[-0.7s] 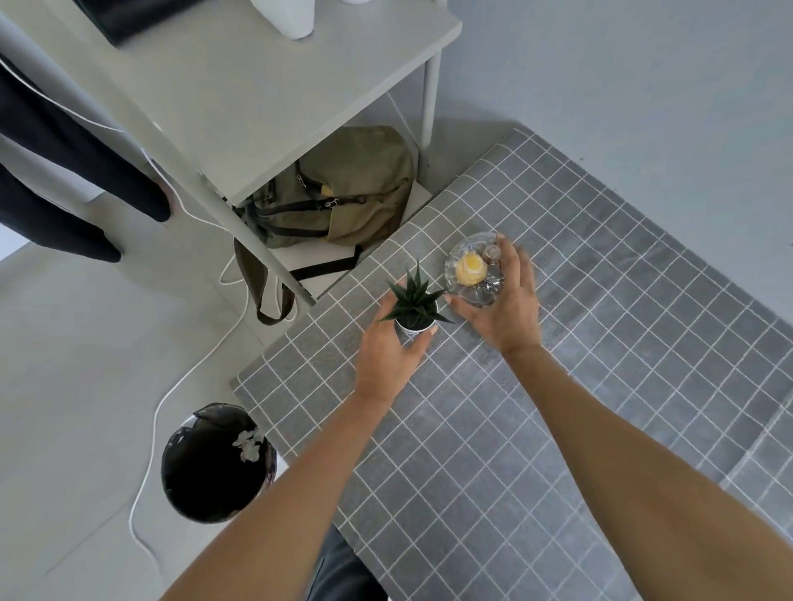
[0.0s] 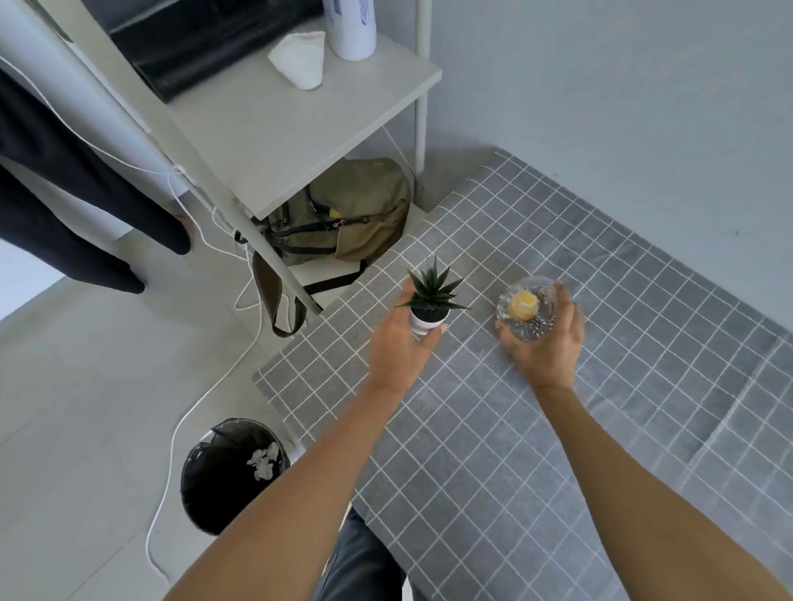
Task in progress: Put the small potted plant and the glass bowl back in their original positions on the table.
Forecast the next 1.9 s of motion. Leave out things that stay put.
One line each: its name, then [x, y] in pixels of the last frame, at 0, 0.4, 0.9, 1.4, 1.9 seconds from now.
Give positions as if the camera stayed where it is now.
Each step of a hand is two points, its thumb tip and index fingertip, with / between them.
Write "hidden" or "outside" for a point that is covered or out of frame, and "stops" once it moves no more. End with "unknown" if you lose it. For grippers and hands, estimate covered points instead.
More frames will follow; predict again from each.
small succulent in white pot: [430, 304] [534, 341] [687, 382] [705, 355] [704, 350]
glass bowl with yellow candle: [528, 309] [621, 391] outside [777, 427] [786, 421]
left hand: [444, 326]/[415, 285] [541, 367]/[519, 315] [690, 408]/[678, 350] [718, 380]/[689, 349] [718, 380]/[691, 358]
right hand: [498, 325]/[555, 286] [582, 402]/[660, 377] [737, 460]/outside [725, 417]/outside [734, 407]/outside

